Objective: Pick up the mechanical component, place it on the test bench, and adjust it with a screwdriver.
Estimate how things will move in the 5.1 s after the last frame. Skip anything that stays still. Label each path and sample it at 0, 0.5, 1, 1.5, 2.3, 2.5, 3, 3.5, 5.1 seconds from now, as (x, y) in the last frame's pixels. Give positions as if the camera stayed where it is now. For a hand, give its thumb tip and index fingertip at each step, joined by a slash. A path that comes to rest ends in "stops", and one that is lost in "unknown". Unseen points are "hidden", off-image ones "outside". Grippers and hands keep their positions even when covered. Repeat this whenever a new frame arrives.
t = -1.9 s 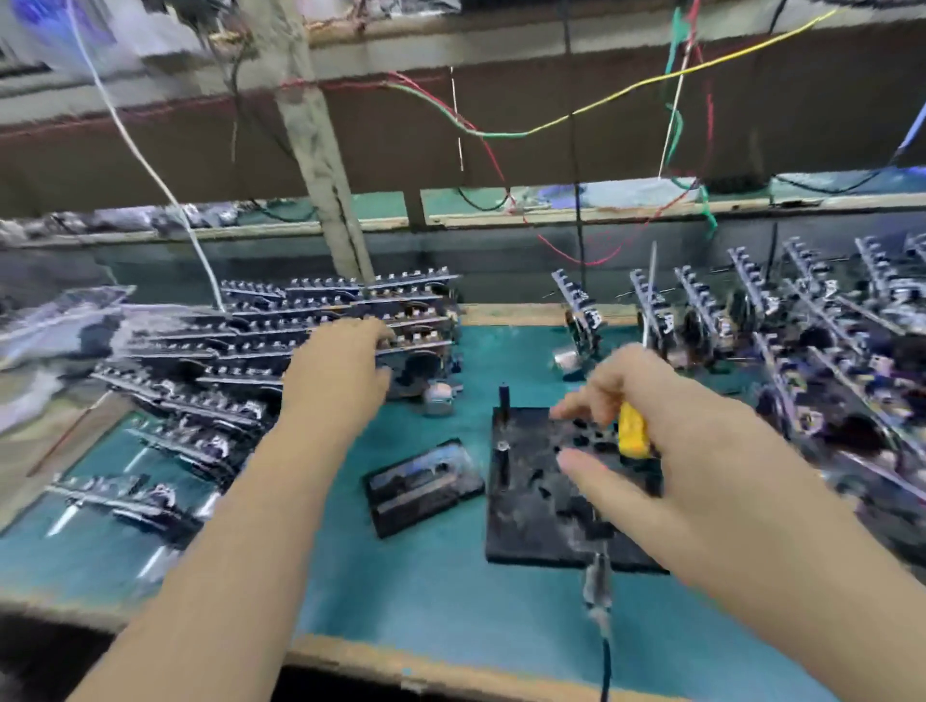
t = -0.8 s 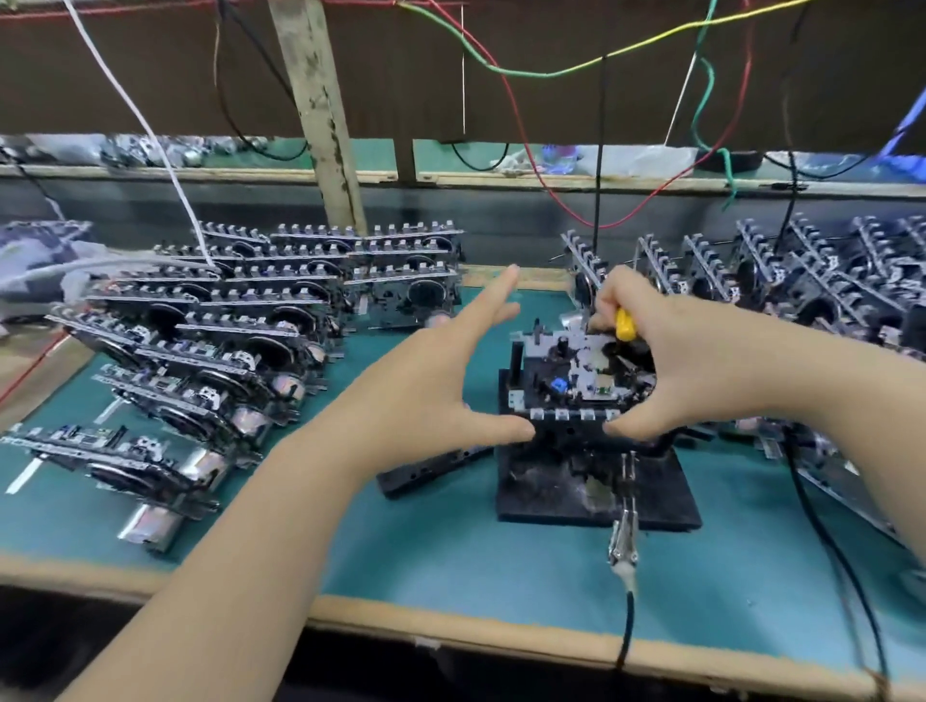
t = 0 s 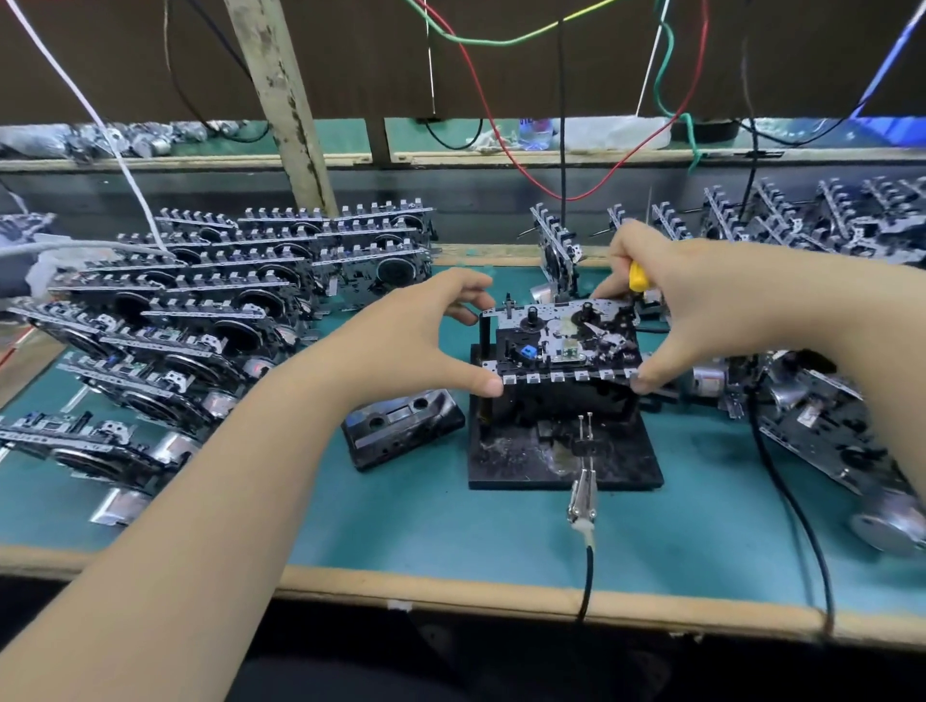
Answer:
cassette deck mechanism: (563, 347) (560, 352) (567, 356) (572, 362) (569, 363) (567, 365) (573, 362) (571, 361) (539, 369)
black cassette tape: (404, 427) (404, 415) (561, 313) (576, 316) (559, 315) (563, 307) (570, 309) (562, 312) (519, 312)
yellow-handled screwdriver: (638, 271) (644, 297) (719, 264) (695, 308) (695, 323) (700, 320) (763, 261) (661, 242) (562, 318)
metal test probe with black cable: (583, 495) (583, 495) (583, 495) (583, 495) (579, 413) stops
left hand: (503, 388)/(493, 280) (381, 451)/(398, 377) (528, 338)/(556, 315) (539, 378)/(558, 316) (581, 419)/(573, 349) (592, 425)/(564, 340) (599, 413)/(565, 330) (586, 409)/(568, 331) (575, 411)/(561, 345)
right hand: (625, 404)/(615, 294) (622, 407)/(636, 310) (642, 315)/(689, 273) (648, 307)/(676, 315) (642, 341)/(673, 331) (659, 316)/(657, 321) (730, 255)/(697, 272) (620, 263)/(645, 235) (536, 337)/(548, 310)

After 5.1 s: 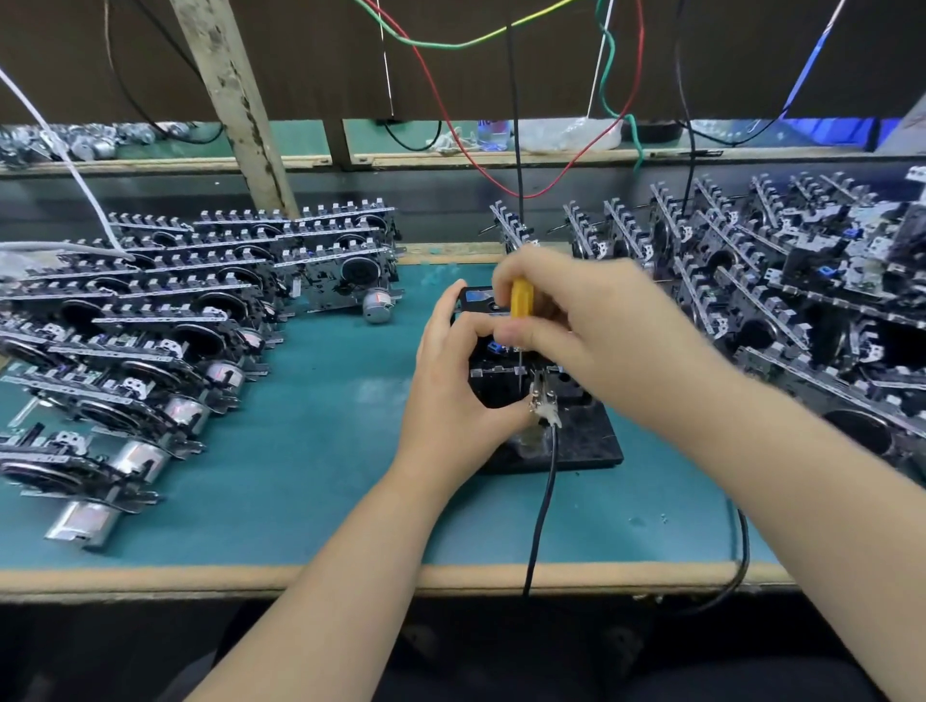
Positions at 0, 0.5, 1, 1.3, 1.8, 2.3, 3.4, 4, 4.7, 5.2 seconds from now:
cassette deck mechanism: (503, 359) (536, 349) (530, 345) (531, 347) (531, 347) (530, 347) (527, 350) (516, 356) (552, 347) (540, 269)
black cassette tape: (482, 304) (523, 306) (512, 299) (513, 301) (508, 303) (519, 298) (523, 307) (513, 312) (552, 302) (515, 305)
yellow-handled screwdriver: (521, 307) (563, 231) (579, 237) (567, 228) (545, 242) (545, 215) (619, 318) (634, 363) (774, 336) (829, 278)
metal test probe with black cable: (544, 401) (549, 407) (542, 379) (544, 382) (545, 387) (544, 390) (524, 404) (497, 403) (553, 475) (553, 475)
left hand: (539, 397)/(522, 333) (547, 397)/(520, 330) (549, 365)/(526, 311) (545, 383)/(526, 324) (546, 385)/(522, 324) (549, 384)/(523, 324) (514, 354)/(493, 289) (492, 323)/(456, 291) (544, 329)/(526, 320) (610, 248)/(563, 173)
right hand: (497, 326)/(508, 300) (533, 241)/(542, 216) (541, 277)/(554, 241) (524, 254)/(544, 236) (527, 267)/(527, 225) (533, 208)/(525, 175) (578, 350)/(584, 315) (581, 387)/(594, 347) (753, 315)/(725, 346) (860, 273)/(820, 268)

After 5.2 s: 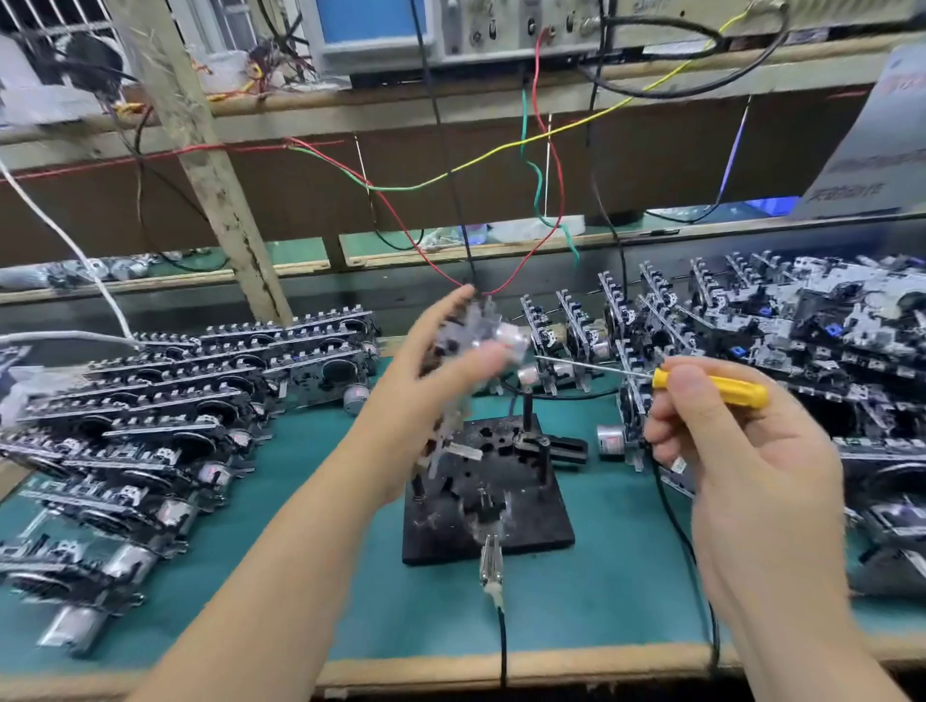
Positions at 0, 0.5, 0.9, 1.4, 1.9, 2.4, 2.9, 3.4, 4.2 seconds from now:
cassette deck mechanism: (460, 376) (395, 457) (376, 455) (385, 479) (388, 483) (388, 493) (381, 494) (394, 497) (389, 508)
black cassette tape: (448, 405) (393, 417) (336, 430) hidden hidden hidden hidden hidden hidden
yellow-handled screwdriver: (673, 379) (602, 409) (587, 412) (592, 410) (589, 422) (583, 428) (568, 424) (587, 423) (587, 417)
left hand: (505, 361)/(479, 294) (348, 396)/(424, 358) (433, 488)/(379, 382) (418, 477)/(390, 372) (431, 495)/(380, 383) (418, 497)/(382, 391) (396, 484)/(375, 387) (397, 478)/(408, 408) (387, 472)/(414, 406)
right hand: (691, 376)/(668, 371) (612, 395)/(590, 396) (593, 401)/(577, 408) (594, 391)/(585, 403) (595, 402)/(583, 417) (594, 404)/(582, 424) (602, 396)/(580, 384) (607, 389)/(595, 406) (599, 400)/(594, 395)

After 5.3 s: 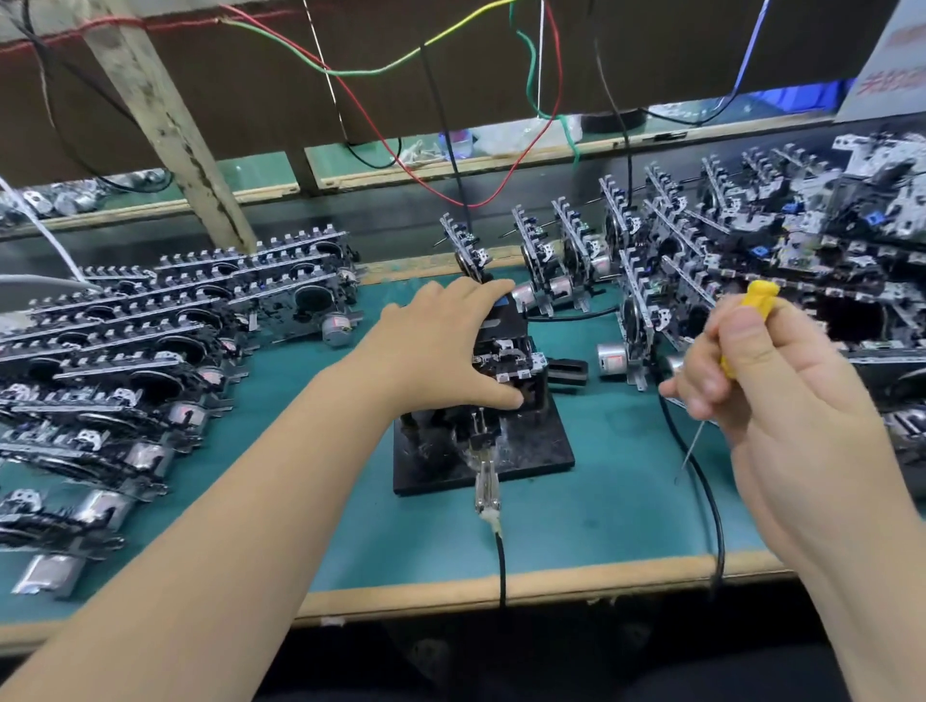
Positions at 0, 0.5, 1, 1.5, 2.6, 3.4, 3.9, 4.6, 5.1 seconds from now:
cassette deck mechanism: (499, 362) (467, 360) (467, 360) (474, 369) (468, 361) stops
black cassette tape: (501, 316) (460, 317) (456, 314) (465, 322) stops
yellow-handled screwdriver: (741, 333) (555, 340) (561, 340) (565, 351) (560, 372) (575, 362) (575, 364) (543, 293) (539, 287)
metal test probe with black cable: (488, 491) (488, 491) (474, 409) (477, 409) (476, 410) (486, 487) (490, 484) stops
left hand: (524, 399)/(511, 279) (459, 441)/(458, 338) (499, 413)/(462, 347) (454, 380)/(427, 304) (504, 420)/(462, 341) (433, 437)/(452, 377) (463, 407)/(479, 397) (411, 407)/(405, 287) (414, 406)/(403, 288)
right hand: (736, 308)/(714, 342) (524, 377)/(502, 321) (518, 376)/(511, 342) (497, 391)/(500, 332) (521, 403)/(512, 368) (526, 401)/(525, 328) (527, 399)/(541, 349) (526, 381)/(540, 313) (525, 390)/(542, 312)

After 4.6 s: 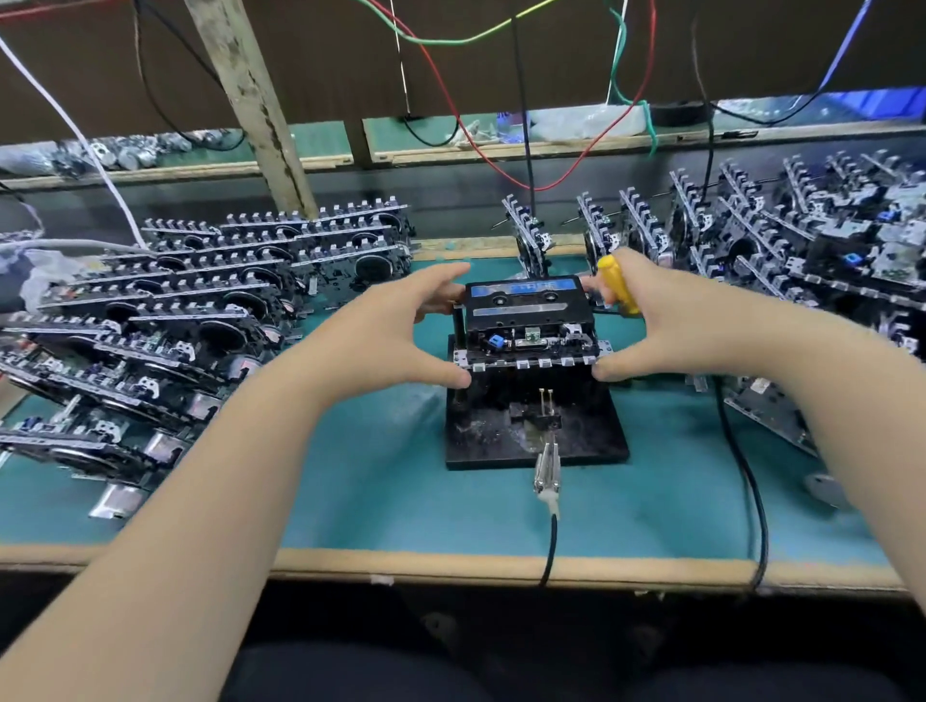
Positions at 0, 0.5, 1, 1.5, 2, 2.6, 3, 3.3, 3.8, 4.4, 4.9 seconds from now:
yellow-handled screwdriver: (616, 282) (613, 276) (615, 279) (652, 293) (631, 355) (644, 362) (643, 364) (644, 364) (630, 362) (636, 354) (652, 355)
metal test probe with black cable: (547, 470) (547, 470) (547, 470) (541, 396) (536, 399) (542, 397) (537, 396) (535, 399) (533, 394) (536, 394) (543, 394)
left hand: (469, 384)/(471, 265) (471, 384)/(468, 266) (556, 432)/(530, 327) (548, 402)/(534, 327) (565, 411)/(542, 318) (564, 409)/(544, 324) (554, 408)/(538, 331) (559, 410)/(529, 324) (564, 416)/(534, 323) (567, 412)/(532, 317) (575, 414)/(535, 319)
right hand: (587, 370)/(612, 303) (585, 379)/(613, 301) (584, 379)/(615, 302) (608, 367)/(612, 315) (572, 377)/(571, 328) (597, 399)/(602, 328) (596, 400)/(602, 317) (582, 401)/(600, 339) (575, 392)/(595, 317) (570, 379)/(605, 326) (632, 345)/(619, 349)

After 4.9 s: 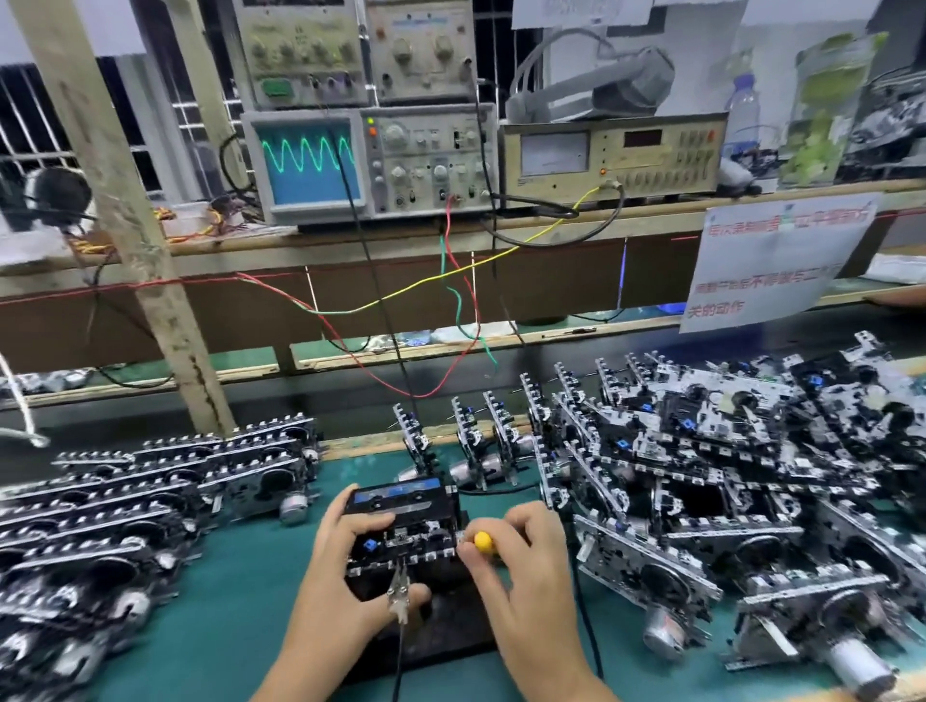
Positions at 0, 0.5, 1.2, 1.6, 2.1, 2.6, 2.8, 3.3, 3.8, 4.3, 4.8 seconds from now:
cassette deck mechanism: (404, 538) (422, 534) (305, 583) (305, 579) (316, 579) (318, 579) (353, 499) (429, 534) (428, 541) (398, 543) (399, 546)
black cassette tape: (396, 505) (424, 500) hidden hidden hidden hidden hidden (431, 494) (427, 501) (387, 508) (389, 503)
yellow-handled screwdriver: (483, 543) (556, 539) (486, 526) (488, 521) (493, 524) (492, 525) (566, 501) (586, 524) (526, 500) (480, 514) (485, 524)
metal test probe with black cable: (399, 593) (405, 673) (405, 673) (405, 673) (405, 673) (405, 673) (405, 673) (405, 673) (405, 673) (406, 667) (401, 598)
left hand: (437, 606)/(400, 519) (453, 564)/(444, 476) (260, 522)/(351, 499) (307, 577)/(316, 489) (321, 590)/(322, 483) (321, 576)/(320, 484) (391, 528)/(348, 419) (456, 573)/(440, 459) (454, 579)/(440, 453) (429, 630)/(397, 530) (426, 598)/(396, 539)
right hand: (463, 538)/(462, 539) (560, 530)/(552, 527) (494, 513)/(490, 513) (493, 504)/(485, 518) (499, 509)/(492, 516) (503, 508)/(495, 515) (576, 482)/(573, 490) (599, 508)/(596, 507) (505, 496)/(506, 499) (438, 548)/(455, 520) (440, 568)/(451, 525)

